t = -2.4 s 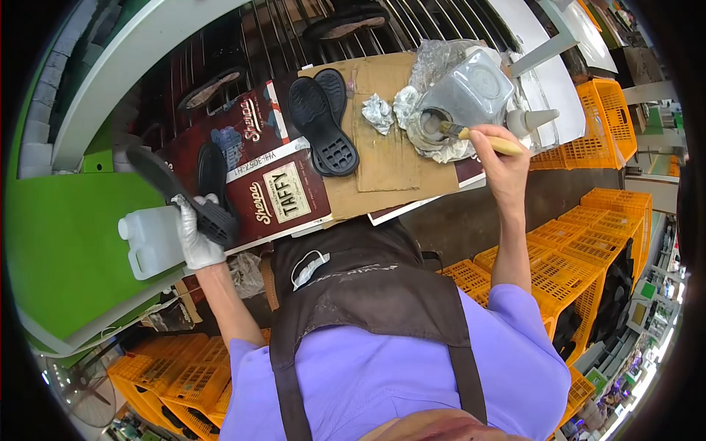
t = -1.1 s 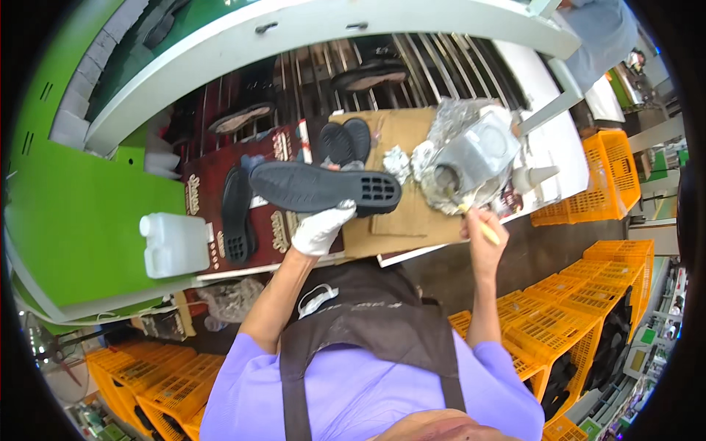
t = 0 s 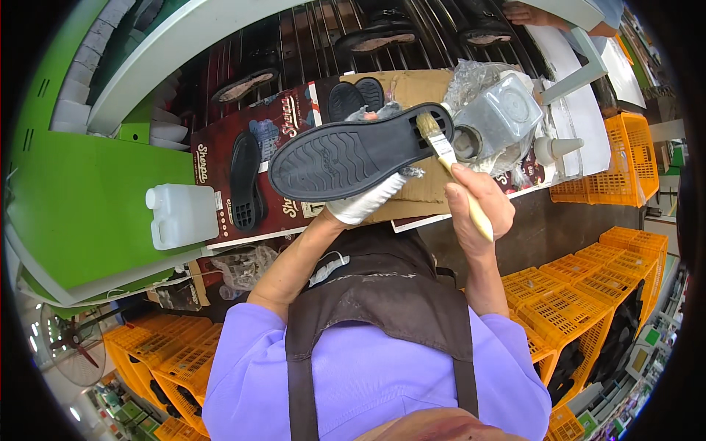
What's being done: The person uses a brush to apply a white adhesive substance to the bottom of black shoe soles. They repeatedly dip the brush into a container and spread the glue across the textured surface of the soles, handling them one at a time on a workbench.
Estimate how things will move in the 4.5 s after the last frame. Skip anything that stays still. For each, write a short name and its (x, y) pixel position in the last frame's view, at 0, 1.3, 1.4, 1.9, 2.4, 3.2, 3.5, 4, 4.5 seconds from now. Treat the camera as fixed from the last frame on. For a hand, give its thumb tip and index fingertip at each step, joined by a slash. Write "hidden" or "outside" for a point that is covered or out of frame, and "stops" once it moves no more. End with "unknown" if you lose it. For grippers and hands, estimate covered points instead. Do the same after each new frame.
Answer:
wooden-handled glue brush: (452, 171) (400, 188) (396, 189) (385, 192) (394, 182) (422, 143) (413, 157) (402, 180) (393, 198)
black shoe sole: (359, 152) (377, 160) (380, 163) (394, 166) (395, 186) (384, 184) (380, 183) (372, 170) (359, 161)
left hand: (411, 174)/(381, 118) (409, 180)/(394, 129) (408, 178)/(399, 132) (416, 201)/(420, 187) (415, 235)/(429, 214) (363, 194)/(394, 187) (354, 185)/(390, 185) (338, 168)/(372, 165) (330, 155)/(364, 147)
right hand: (445, 184)/(457, 169) (390, 204)/(403, 184) (388, 205)/(399, 185) (377, 210)/(385, 187) (392, 198)/(393, 179) (419, 149)/(414, 139) (409, 164)/(405, 152) (400, 187)/(395, 175) (389, 209)/(385, 193)

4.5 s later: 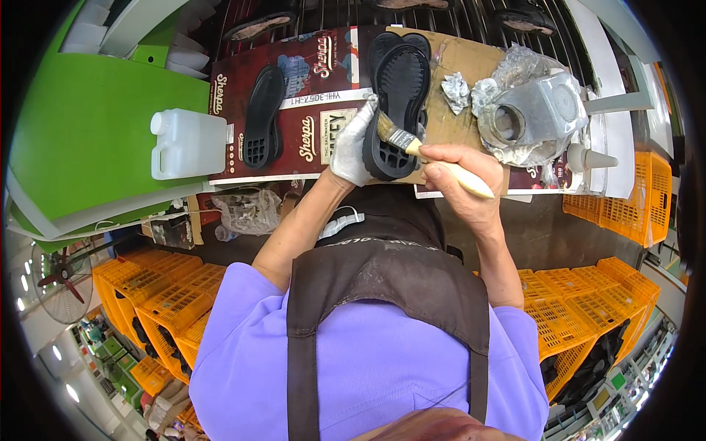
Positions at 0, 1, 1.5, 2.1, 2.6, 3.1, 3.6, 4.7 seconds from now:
wooden-handled glue brush: (432, 158) (421, 171) (421, 172) (455, 174) (479, 131) (465, 135) (477, 126) (471, 115)
black shoe sole: (397, 112) (408, 149) (411, 170) (409, 173) (408, 137) (404, 146) (409, 144) (399, 141)
left hand: (367, 99)/(406, 100) (388, 126)/(418, 135) (399, 151)/(427, 155) (401, 136)/(421, 173) (379, 117)/(420, 133) (374, 122)/(414, 143) (390, 146)/(406, 145) (369, 129)/(406, 137)
right hand: (426, 169)/(425, 151) (431, 194)/(420, 172) (440, 195)/(424, 177) (471, 189)/(458, 180) (475, 142)/(472, 123) (465, 153)/(457, 138) (464, 117)/(467, 117) (458, 130)/(454, 115)

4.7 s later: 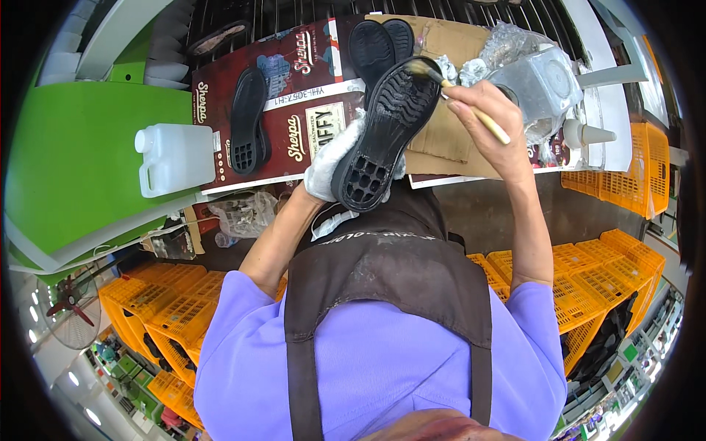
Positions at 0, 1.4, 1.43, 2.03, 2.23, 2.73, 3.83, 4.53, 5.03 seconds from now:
wooden-handled glue brush: (460, 99) (445, 113) (452, 101) (434, 160) (459, 118) (451, 112) (477, 136) (444, 114) (432, 172)
black shoe sole: (387, 132) (386, 114) (386, 114) (380, 104) (383, 103) (389, 109) (324, 84) (363, 156) (362, 144)
left hand: (355, 123)/(395, 128) (349, 117)/(381, 119) (353, 121)/(381, 123) (369, 119)/(380, 100) (373, 120)/(381, 97) (381, 137)/(382, 95) (388, 141)/(370, 89) (366, 118)/(380, 99) (362, 111)/(376, 93)
right hand: (448, 116)/(443, 100) (439, 121)/(433, 119) (445, 100)/(440, 99) (424, 158)/(425, 160) (452, 116)/(449, 113) (436, 104)/(438, 101) (486, 126)/(471, 130) (422, 113)/(431, 101) (406, 175)/(412, 171)

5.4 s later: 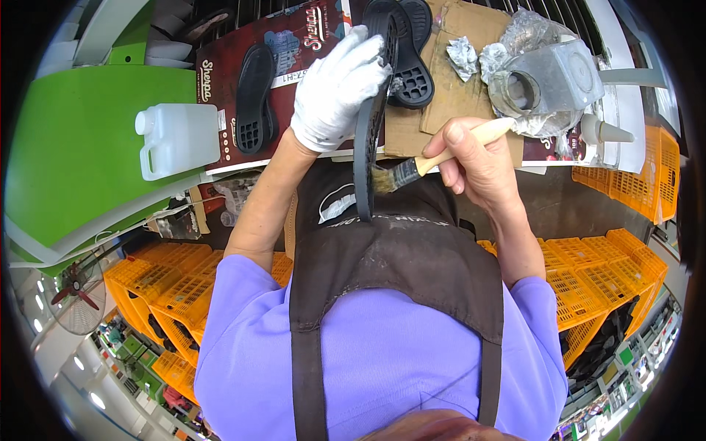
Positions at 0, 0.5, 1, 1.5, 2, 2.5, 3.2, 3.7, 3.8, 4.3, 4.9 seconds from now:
wooden-handled glue brush: (443, 152) (475, 123) (472, 132) (463, 114) (477, 118) (476, 119) (452, 117) (445, 108) (421, 129) (541, 116) (553, 141)
black shoe sole: (372, 117) (369, 111) (332, 101) (344, 87) (330, 88) (383, 153) (373, 82) (375, 89) (381, 91) (382, 85) hidden
black shoe sole: (255, 99) (255, 99) (255, 99) (255, 99) (255, 99) (255, 99) (255, 99) (255, 99) (255, 99) (255, 99) (248, 79)
left hand: (373, 86)/(387, 69) (369, 84)/(378, 66) (388, 103)/(384, 63) (395, 152)/(386, 66) (402, 135)/(388, 67) (388, 127)/(403, 98) (330, 80)/(374, 75) (343, 94)/(385, 91) (345, 97)/(384, 93) (341, 90)/(392, 86) unknown
right hand: (445, 124)/(430, 151) (502, 116)/(470, 116) (471, 166)/(470, 141) (460, 135)/(453, 116) (468, 126)/(468, 114) (463, 98)/(459, 119) (441, 132)/(439, 113) (437, 121)/(435, 106) (411, 143)/(408, 129) (550, 125)/(537, 115) (569, 148)/(557, 135)

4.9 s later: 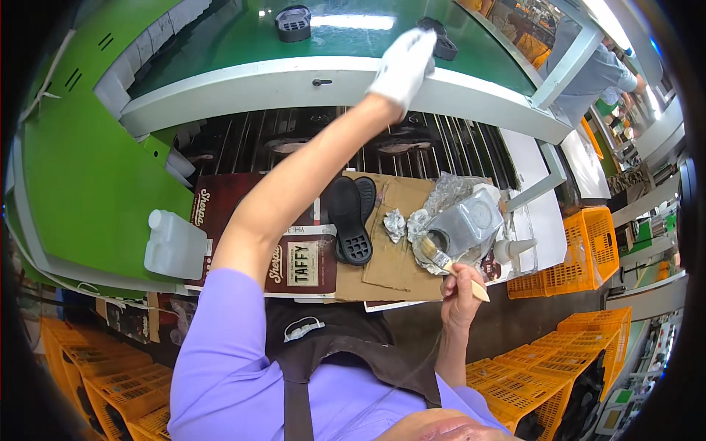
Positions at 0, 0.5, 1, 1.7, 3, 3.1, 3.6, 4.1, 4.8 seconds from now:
wooden-handled glue brush: (453, 270) (421, 265) (421, 267) (445, 249) (453, 274) (457, 278) (430, 283) (418, 279) (393, 282)
black shoe sole: (244, 226) (248, 215) (240, 225) (237, 228) (337, 237) (337, 236) (349, 245) (352, 252) (357, 254)
left hand: (429, 43)/(433, 47) (256, 224)/(242, 208) (251, 252)/(225, 247) (232, 235)/(246, 227) (373, 266)/(361, 220) (376, 263)/(367, 221) (393, 263)/(388, 225) (399, 272)/(397, 231) (389, 277)/(388, 239)
right hand: (465, 271)/(457, 266) (426, 265)/(416, 262) (419, 270)/(415, 262) (436, 245)/(440, 243) (449, 270)/(449, 266) (455, 276)/(455, 271) (414, 299)/(430, 278) (399, 292)/(417, 271) (373, 297)/(391, 274)

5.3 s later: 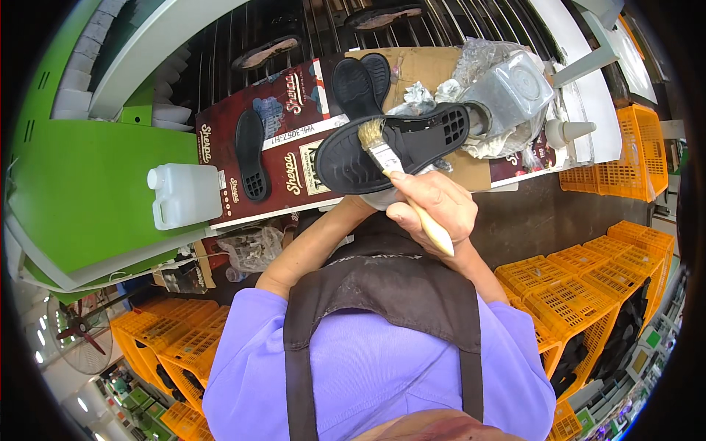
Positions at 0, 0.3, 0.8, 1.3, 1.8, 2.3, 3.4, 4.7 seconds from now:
wooden-handled glue brush: (404, 184) (401, 186) (397, 187) (420, 163) (442, 128) (435, 139) (406, 175) (387, 215)
black shoe sole: (392, 147) (398, 151) (410, 157) (410, 174) (408, 166) (391, 162) (376, 147) (383, 175)
left hand: (409, 184)/(408, 161) (412, 191)/(409, 179) (414, 200)/(408, 199) (408, 226)/(423, 206) (398, 200)/(413, 180) (363, 161)/(400, 170) (335, 126)/(382, 128) (370, 142)/(391, 149)
right hand: (385, 209)/(397, 173) (380, 213)/(393, 176) (380, 212)/(389, 176) (405, 179)/(411, 157) (431, 132)/(433, 116) (425, 146)/(425, 130) (394, 190)/(395, 170) (387, 240)/(382, 210)

